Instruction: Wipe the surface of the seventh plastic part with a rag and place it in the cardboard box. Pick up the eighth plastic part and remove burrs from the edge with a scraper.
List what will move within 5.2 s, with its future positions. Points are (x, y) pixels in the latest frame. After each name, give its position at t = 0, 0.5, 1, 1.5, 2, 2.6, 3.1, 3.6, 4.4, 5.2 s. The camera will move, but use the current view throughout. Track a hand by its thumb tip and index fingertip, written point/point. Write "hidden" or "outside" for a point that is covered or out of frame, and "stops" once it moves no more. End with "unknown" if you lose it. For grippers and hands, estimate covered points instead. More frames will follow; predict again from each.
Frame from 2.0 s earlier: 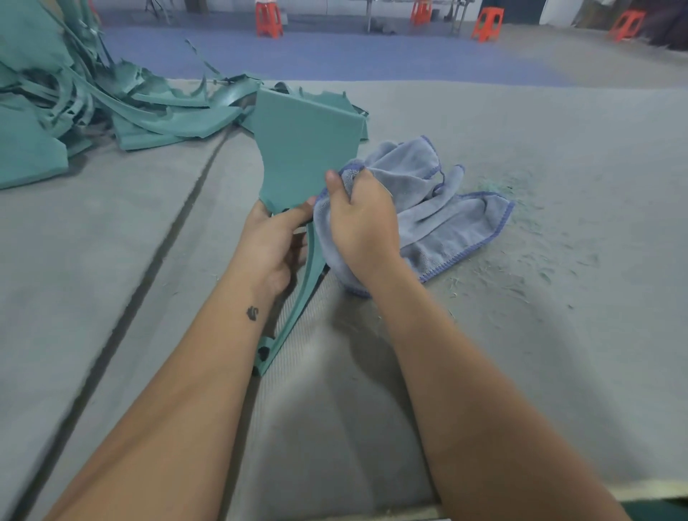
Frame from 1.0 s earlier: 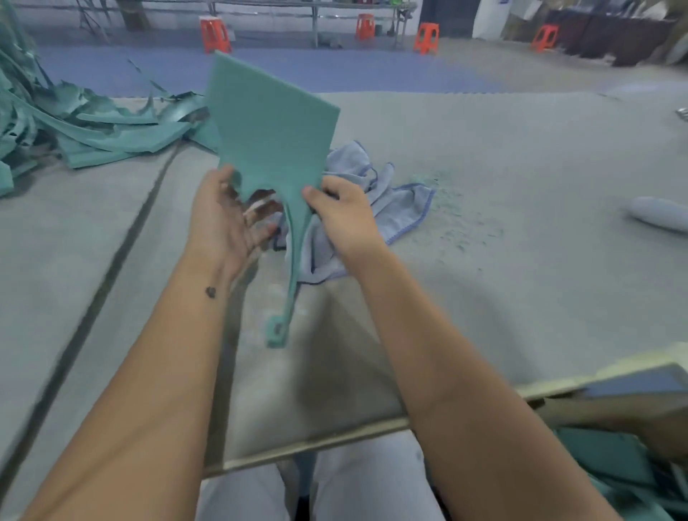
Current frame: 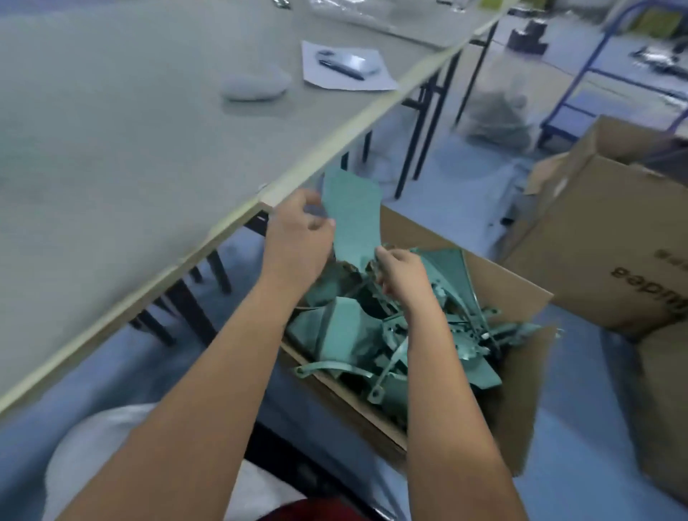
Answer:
teal plastic part with a long curved arm: (353, 220) (344, 316) hidden hidden hidden hidden hidden hidden hidden hidden
blue-gray rag: (1, 161) (1, 161) (1, 161) outside outside stops
yellow-handled scraper: (400, 259) hidden hidden hidden hidden hidden outside outside outside outside
left hand: (329, 220)/(330, 207) (334, 260)/(339, 262) outside outside outside unknown
right hand: (377, 248)/(374, 267) (378, 268)/(382, 268) outside outside outside unknown

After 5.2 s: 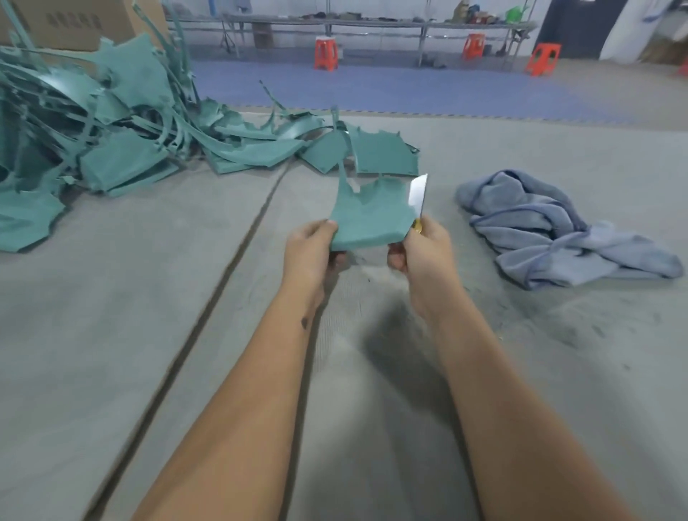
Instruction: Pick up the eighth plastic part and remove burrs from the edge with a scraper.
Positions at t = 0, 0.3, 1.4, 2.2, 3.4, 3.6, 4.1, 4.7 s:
yellow-handled scraper: (416, 209) (391, 215) (407, 232) (412, 232) (375, 249) (387, 243) (385, 241) (363, 255)
teal plastic part with a long curved arm: (371, 212) (377, 220) (355, 212) (352, 208) (352, 209) (349, 207) (357, 197) (355, 195)
left hand: (334, 226)/(341, 225) (320, 200)/(371, 227) (333, 230)/(337, 221) (326, 228)/(333, 219) (324, 228)/(331, 217) (323, 227)/(329, 216) (336, 228)/(342, 220) (335, 228)/(351, 223)
right hand: (391, 225)/(395, 229) (386, 225)/(369, 215) (411, 231)/(407, 254) (414, 230)/(401, 245) (386, 253)/(385, 273) (393, 246)/(389, 267) (392, 228)/(362, 254) (373, 249)/(367, 268)

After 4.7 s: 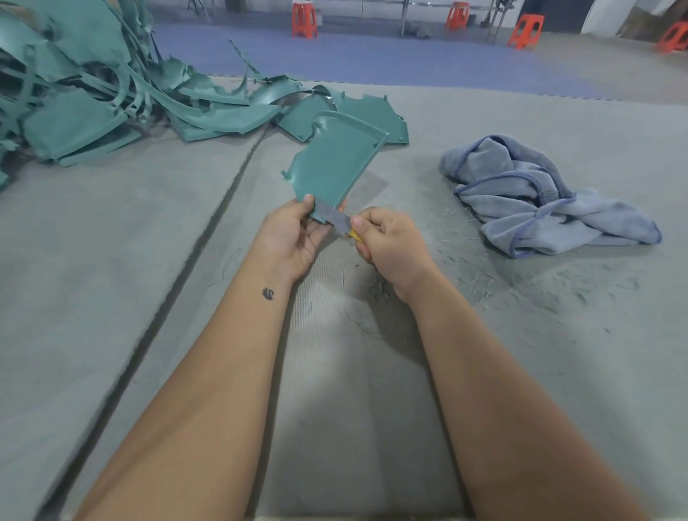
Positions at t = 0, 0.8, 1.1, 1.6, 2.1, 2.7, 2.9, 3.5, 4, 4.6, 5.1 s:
yellow-handled scraper: (344, 224) (379, 198) (357, 214) (402, 191) (426, 195) (413, 192) (411, 187) (344, 218) (349, 220) (350, 218) (352, 215)
teal plastic part with a long curved arm: (334, 159) (343, 170) (348, 170) (344, 175) (358, 184) (351, 182) (346, 181) (325, 181) stops
left hand: (313, 197)/(330, 191) (320, 205)/(333, 203) (321, 206)/(333, 201) (319, 209)/(332, 205) (313, 202)/(326, 195) (284, 161)/(317, 168) (358, 205)/(363, 193) (331, 200)/(334, 195) stops
right hand: (354, 218)/(348, 238) (389, 199)/(380, 213) (366, 212)/(361, 227) (407, 197)/(396, 207) (421, 186)/(416, 196) (394, 197)/(400, 203) (397, 189)/(393, 199) (351, 212)/(354, 241) (355, 215)/(361, 243) (358, 213)/(363, 242) (361, 211)/(365, 239)

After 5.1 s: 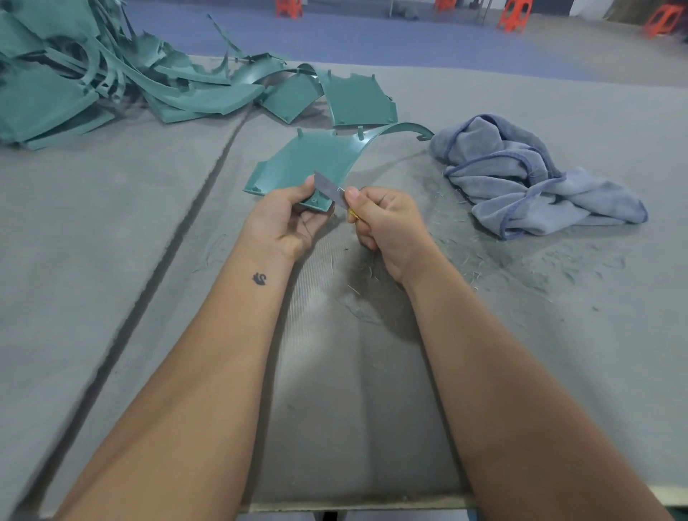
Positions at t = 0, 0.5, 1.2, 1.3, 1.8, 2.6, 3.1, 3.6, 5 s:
yellow-handled scraper: (339, 197) (371, 176) (412, 168) (411, 167) (331, 211) (381, 165) (399, 168) (380, 175) (379, 172)
teal plastic part with a long curved arm: (312, 162) (316, 170) (320, 168) (319, 165) (316, 165) (320, 170) (284, 168) (252, 151) (391, 132)
left hand: (317, 184)/(317, 179) (320, 188)/(316, 178) (319, 190)/(315, 180) (318, 190)/(315, 178) (312, 187)/(318, 181) (314, 186)/(318, 176) (282, 179)/(287, 172) (199, 154)/(246, 157) (324, 220)/(317, 217)
right hand: (349, 193)/(353, 221) (372, 177)/(372, 200) (408, 171)/(396, 183) (416, 171)/(401, 182) (336, 199)/(339, 230) (387, 170)/(380, 191) (399, 168)/(389, 178) (378, 183)/(381, 202) (379, 178)/(375, 194)

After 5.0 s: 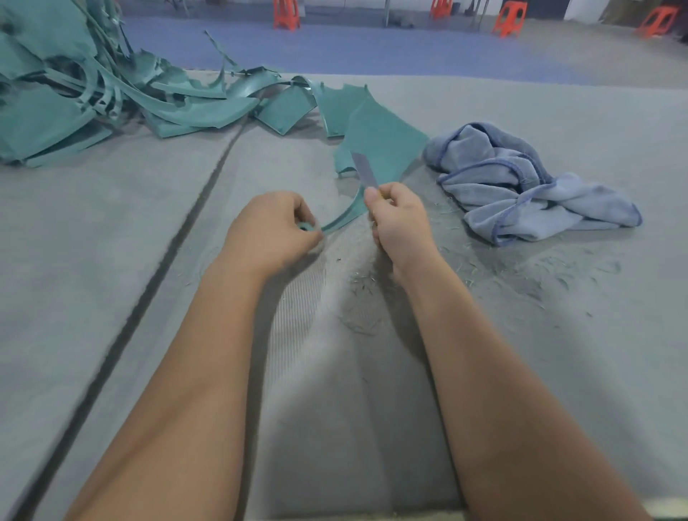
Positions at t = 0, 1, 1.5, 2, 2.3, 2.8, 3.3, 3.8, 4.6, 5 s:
yellow-handled scraper: (370, 182) (325, 205) (320, 211) (328, 208) (335, 198) (336, 198) (312, 208) (328, 202) (337, 195) (328, 199)
teal plastic part with a long curved arm: (381, 143) (308, 115) (333, 118) (339, 119) (341, 119) (328, 119) (325, 123) (327, 124) (345, 126) (342, 142)
left hand: (317, 231)/(310, 228) (332, 179)/(325, 216) (343, 213)/(353, 197) (347, 212)/(350, 196) (346, 215)/(353, 205) (315, 201)/(328, 211) (340, 210)/(327, 221) (345, 202)/(331, 225) (321, 199)/(327, 208) (323, 210)/(322, 207)
right hand: (370, 188)/(367, 204) (334, 206)/(330, 225) (334, 213)/(333, 236) (338, 208)/(343, 230) (344, 195)/(341, 218) (344, 196)/(344, 220) (332, 212)/(342, 231) (339, 201)/(349, 226) (345, 193)/(346, 217) (337, 194)/(339, 219)

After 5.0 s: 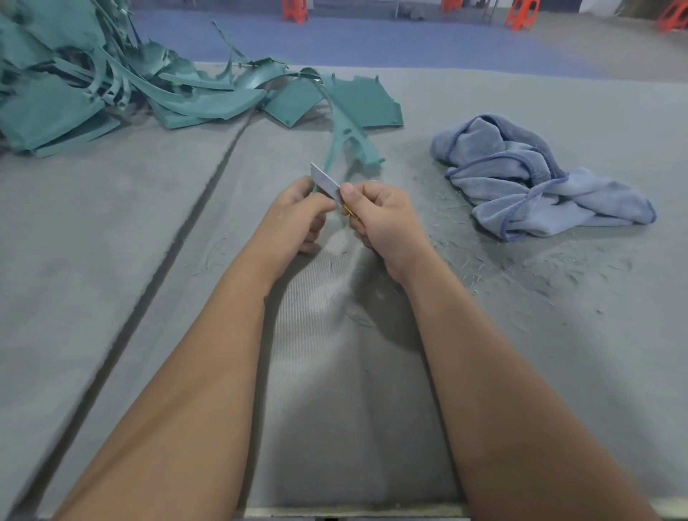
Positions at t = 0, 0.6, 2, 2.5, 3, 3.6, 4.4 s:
yellow-handled scraper: (334, 191) (338, 186) (342, 200) (343, 195) (364, 181) (361, 178) (346, 189)
teal plastic part with a long curved arm: (349, 132) (385, 156) (368, 140) (372, 138) (374, 135) (361, 136) (357, 126)
left hand: (329, 202)/(328, 199) (332, 179)/(323, 202) (345, 214)/(345, 217) (349, 202)/(349, 217) (349, 194)/(355, 208) (340, 202)/(352, 196) (330, 189)/(347, 199)
right hand: (344, 186)/(346, 211) (346, 187)/(352, 213) (353, 198)/(356, 218) (354, 194)/(357, 215) (371, 181)/(369, 208) (365, 182)/(366, 205) (354, 188)/(347, 199)

